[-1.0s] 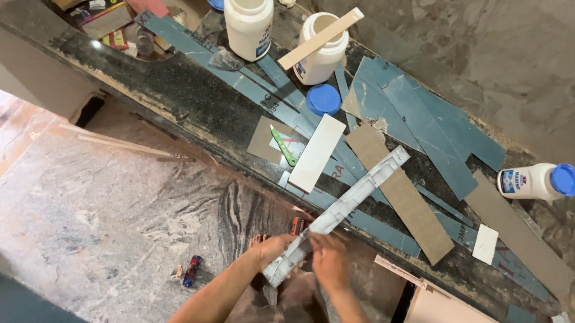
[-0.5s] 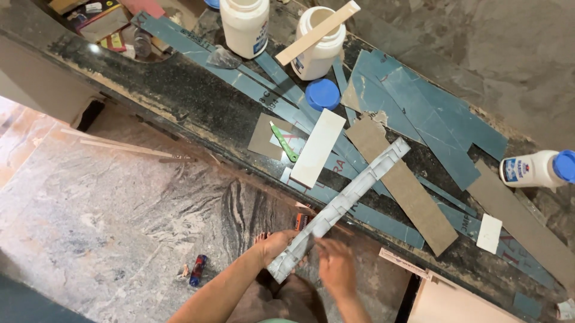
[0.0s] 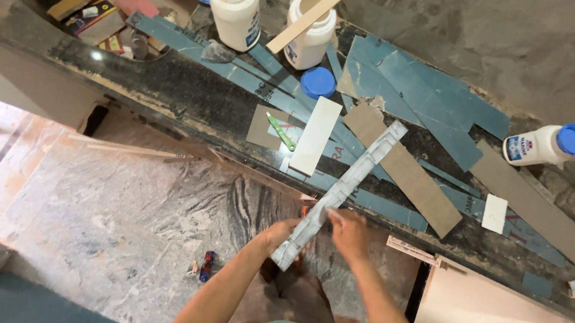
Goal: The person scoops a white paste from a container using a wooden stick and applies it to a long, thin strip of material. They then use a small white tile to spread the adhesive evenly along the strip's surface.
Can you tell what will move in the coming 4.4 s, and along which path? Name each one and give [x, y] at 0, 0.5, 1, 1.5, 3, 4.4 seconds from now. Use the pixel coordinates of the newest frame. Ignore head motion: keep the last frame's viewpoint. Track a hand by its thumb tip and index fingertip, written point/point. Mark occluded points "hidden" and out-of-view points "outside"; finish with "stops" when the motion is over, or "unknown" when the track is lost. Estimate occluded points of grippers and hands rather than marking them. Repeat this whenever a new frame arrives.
long grey-white patterned strip: [340, 195] [333, 211] [338, 206] [341, 201] [345, 199] [339, 207]
small white rectangular tile: [326, 220] [340, 258] [291, 260] [277, 288] [280, 288] [332, 306]
left hand: [302, 221]/[313, 234] [301, 233]/[315, 248] [304, 231]/[312, 246] [307, 224]/[316, 244] [309, 221]/[318, 242] [306, 234]/[314, 251]
right hand: [333, 217]/[328, 210] [340, 262]/[336, 262] [300, 272]/[297, 248] [283, 317]/[275, 289] [277, 309]/[279, 289] [330, 302]/[327, 298]

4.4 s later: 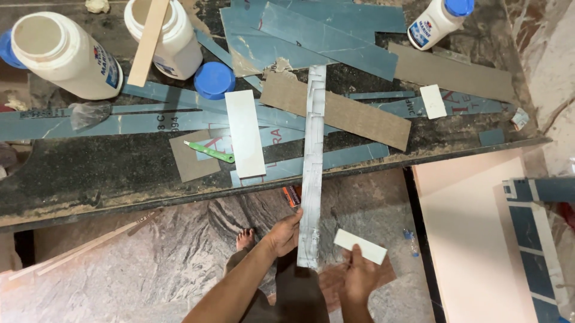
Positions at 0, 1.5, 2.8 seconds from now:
long grey-white patterned strip: [313, 165] [305, 178] [311, 176]
small white rectangular tile: [360, 247] [313, 152] [308, 275]
left hand: [301, 208]/[317, 215] [286, 216]/[307, 225] [290, 215]/[311, 226]
right hand: [357, 245]/[352, 243] [317, 147]/[311, 146] [318, 298]/[313, 282]

